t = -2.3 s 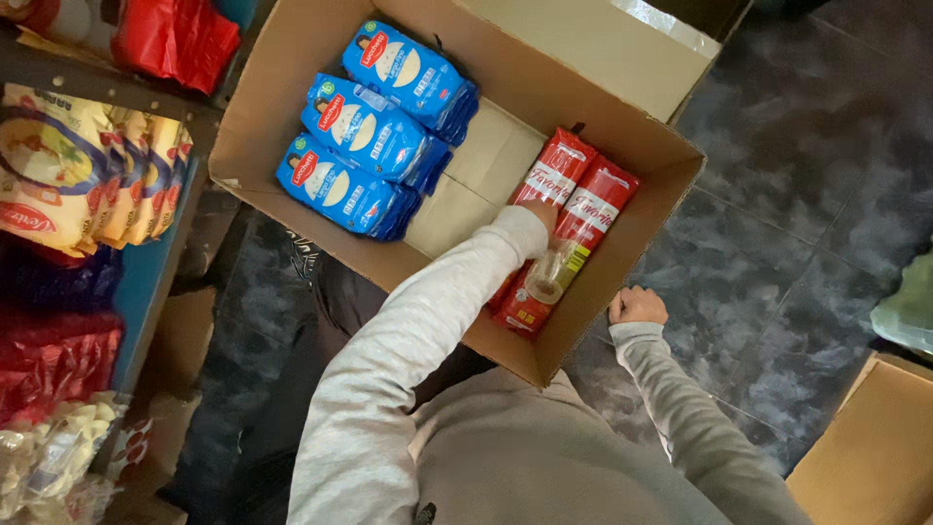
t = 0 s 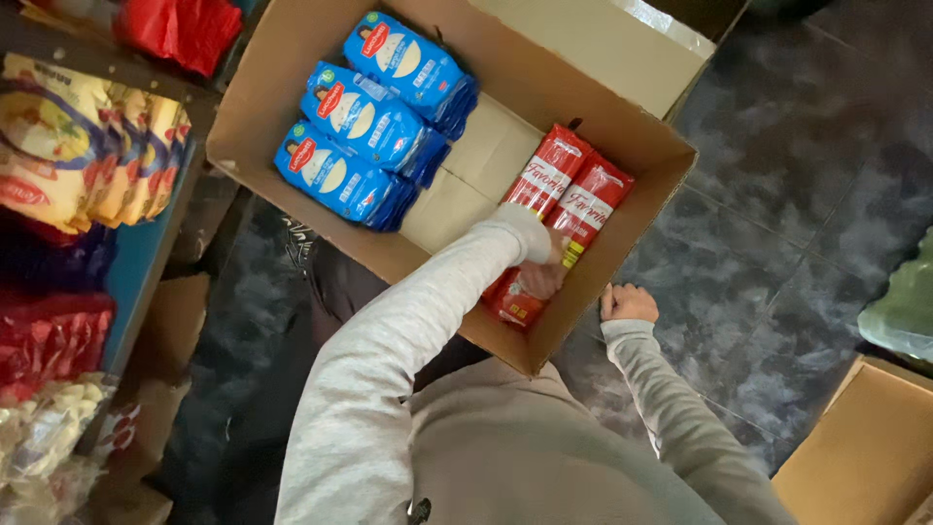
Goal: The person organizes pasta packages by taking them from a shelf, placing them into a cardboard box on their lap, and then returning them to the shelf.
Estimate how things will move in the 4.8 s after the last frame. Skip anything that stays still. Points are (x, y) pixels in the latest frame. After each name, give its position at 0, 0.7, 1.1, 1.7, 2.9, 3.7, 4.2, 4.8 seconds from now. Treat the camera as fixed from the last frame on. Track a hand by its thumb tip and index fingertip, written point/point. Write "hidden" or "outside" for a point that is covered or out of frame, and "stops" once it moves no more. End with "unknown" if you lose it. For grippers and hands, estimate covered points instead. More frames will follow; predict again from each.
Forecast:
red Favorita spaghetti pack: hidden (5, 201) (5, 201) (5, 201) (5, 201) (5, 201) outside (15, 213)
left hand: (563, 249)/(548, 245) (535, 279)/(527, 273) (399, 356)/(402, 364) (275, 410)/(321, 417) (103, 248)/(121, 240) (62, 224)/(100, 204) (86, 220)/(104, 215) (118, 259)/(150, 249)
right hand: (608, 287)/(615, 309) (602, 283)/(613, 303) (533, 334)/(547, 342) (339, 364)/(327, 378) (327, 357)/(365, 358) (334, 345)/(368, 350) (329, 348)/(365, 354) (341, 335)/(374, 340)

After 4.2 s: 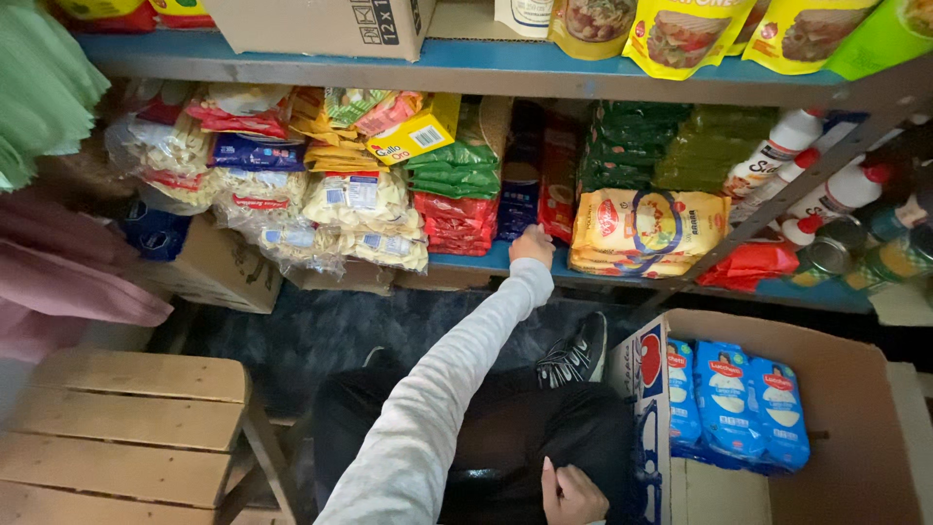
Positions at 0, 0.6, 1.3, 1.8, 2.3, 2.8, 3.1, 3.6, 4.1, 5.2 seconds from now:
red Favorita spaghetti pack: (558, 178) (561, 213) (561, 211) (555, 258) (530, 350) (534, 433) (513, 434) (469, 451) (463, 473) (470, 477)
left hand: (543, 232)/(549, 239) (538, 267)/(547, 280) (565, 248)/(553, 248) (558, 299)/(551, 294) (515, 406)/(511, 389) (493, 493)/(503, 466) (474, 435)/(489, 422) (489, 458)/(485, 430) (477, 505)/(472, 471) (477, 503)/(468, 471)
right hand: (547, 459)/(554, 496) (553, 461)/(560, 494) (554, 463)/(560, 499) (552, 466)/(563, 499) (547, 459)/(556, 484) (499, 473)/(510, 450) (486, 483)/(496, 460) (472, 492)/(479, 467) (518, 478)/(533, 452) (546, 462)/(549, 458)

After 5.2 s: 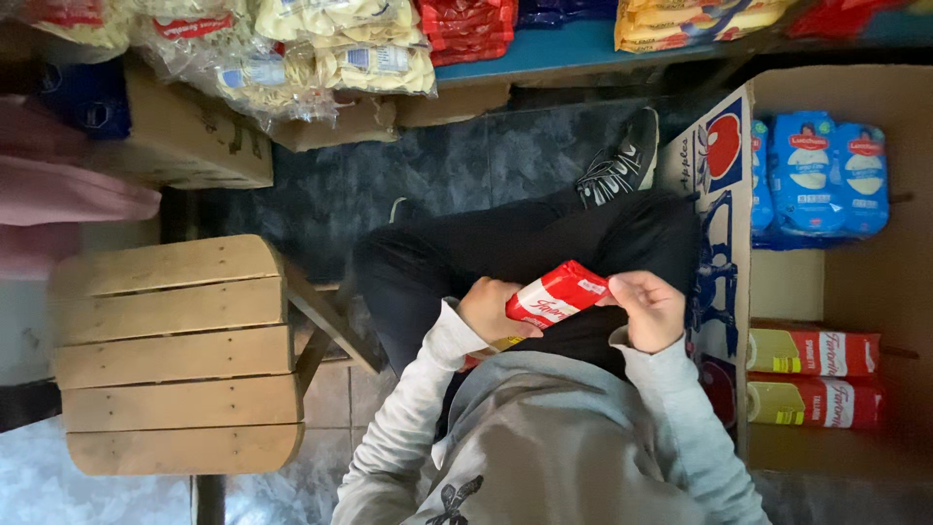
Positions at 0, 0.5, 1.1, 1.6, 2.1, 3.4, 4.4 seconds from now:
red Favorita spaghetti pack: (534, 311) (533, 315) (532, 320) (540, 329) (533, 328) (524, 304) (562, 238)
left hand: (540, 332)/(525, 305) (542, 337)/(526, 310) (539, 344)/(520, 320) (548, 356)/(532, 332) (549, 354)/(532, 330) (538, 326)/(526, 302) (549, 228)/(551, 221)
right hand: (611, 284)/(612, 279) (587, 301)/(597, 276) (606, 281)/(600, 283) (592, 286)/(593, 289) (596, 284)/(597, 278) (620, 255)/(608, 263) (537, 308)/(545, 281)

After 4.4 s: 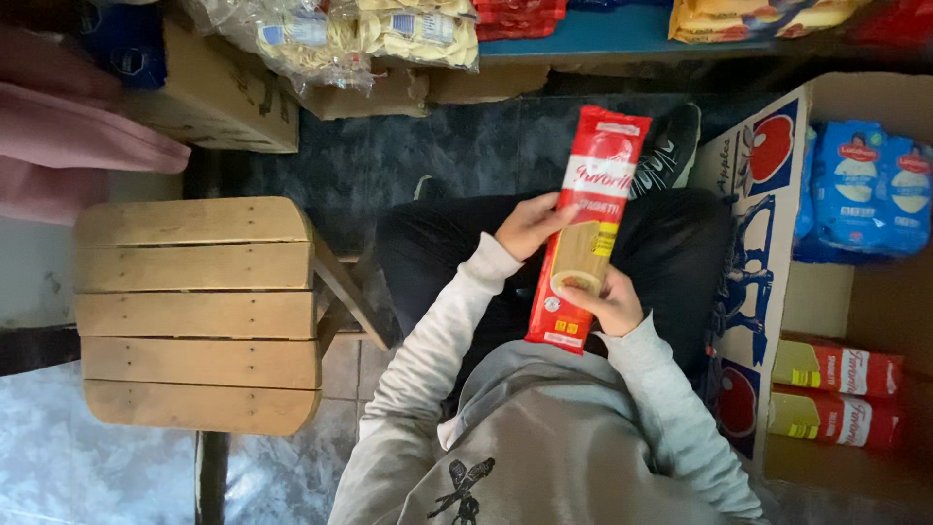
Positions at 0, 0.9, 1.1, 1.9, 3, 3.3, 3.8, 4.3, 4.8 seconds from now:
red Favorita spaghetti pack: (590, 227) (657, 196) (663, 195) (668, 198) (654, 210) (617, 238) (640, 264) (809, 318) (928, 353)
left hand: (580, 216)/(581, 209) (560, 301)/(554, 307) (561, 300)/(554, 306) (574, 300)/(570, 310) (538, 282)/(548, 269) (576, 283)/(583, 263) (626, 310)/(628, 291) (751, 367)/(757, 338) (872, 378)/(880, 347)
right hand: (557, 296)/(568, 269) (598, 250)/(621, 233) (602, 243)/(624, 230) (609, 236)/(630, 228) (591, 262)/(612, 243) (566, 299)/(586, 270) (611, 339)/(639, 308) (669, 418)/(672, 432) (766, 448)/(743, 466)

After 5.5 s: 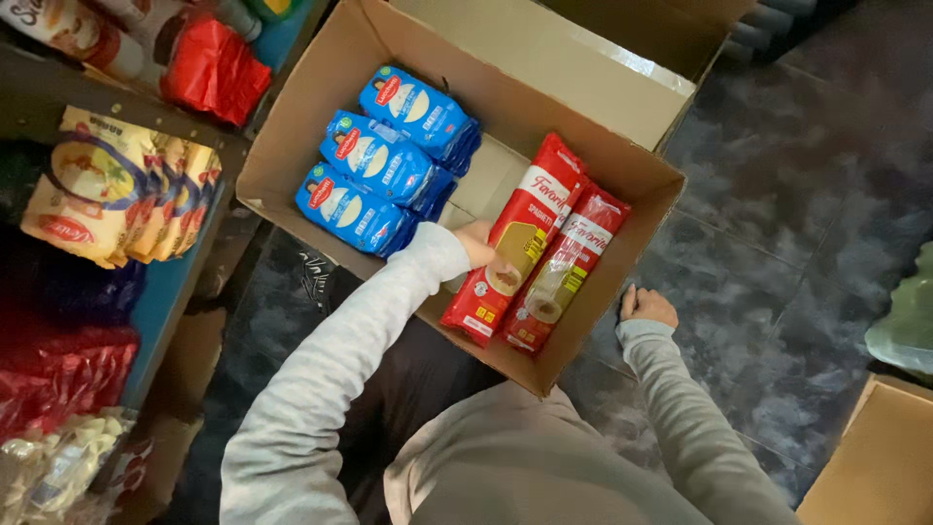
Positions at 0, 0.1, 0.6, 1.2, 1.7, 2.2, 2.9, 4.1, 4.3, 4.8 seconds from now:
red Favorita spaghetti pack: (519, 238) (521, 240) (530, 241) (533, 243) (531, 244) (537, 248) (528, 245) (528, 243) (526, 244) (522, 252)
left hand: (520, 276)/(516, 252) (517, 276)/(514, 255) (514, 275)/(517, 256) (519, 280)/(513, 242) (545, 251)/(519, 229) (553, 233)/(535, 225) (553, 206)/(529, 236) (546, 212)/(530, 240) (548, 209)/(529, 242) (547, 238)/(521, 245)

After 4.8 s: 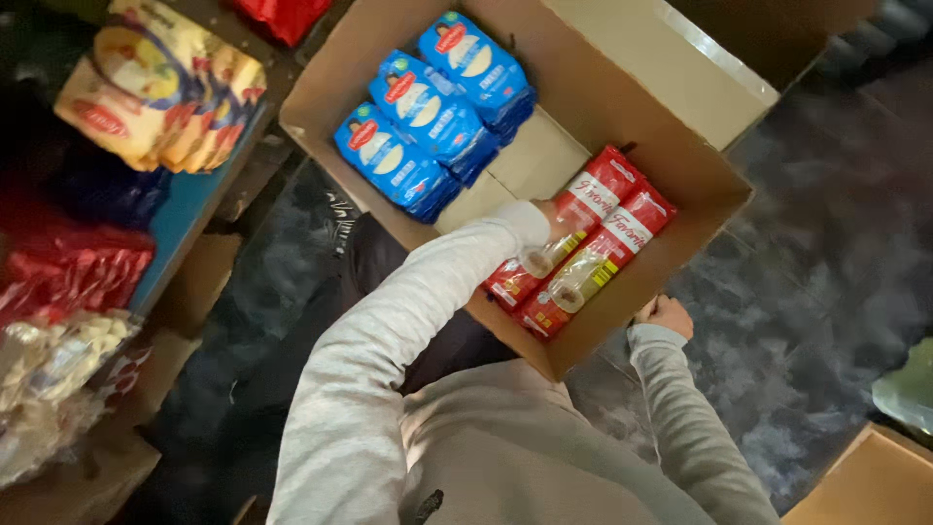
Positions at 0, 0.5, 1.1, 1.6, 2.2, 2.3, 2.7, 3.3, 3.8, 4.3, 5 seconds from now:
dark blue spaghetti pack: hidden (53, 173) (53, 173) (53, 173) (53, 173) (53, 173) (53, 173) (38, 182) (64, 180) (96, 191) (170, 282)
left hand: (585, 220)/(554, 223) (506, 255)/(495, 219) (372, 356)/(370, 308) (245, 343)/(266, 318) (130, 227)/(172, 226) (128, 208)/(166, 208) (84, 192)/(137, 188) (117, 219)/(156, 218) (89, 208)/(126, 202) (143, 222)/(152, 216) (225, 328)/(223, 307)
right hand: (651, 302)/(653, 319) (644, 293)/(647, 315) (544, 341)/(555, 341) (406, 381)/(438, 390) (390, 357)/(401, 349) (394, 356)/(404, 349) (384, 360)/(405, 365) (390, 357)/(403, 350) (391, 360)/(401, 351) (388, 355)/(396, 350) (370, 354)/(379, 345)

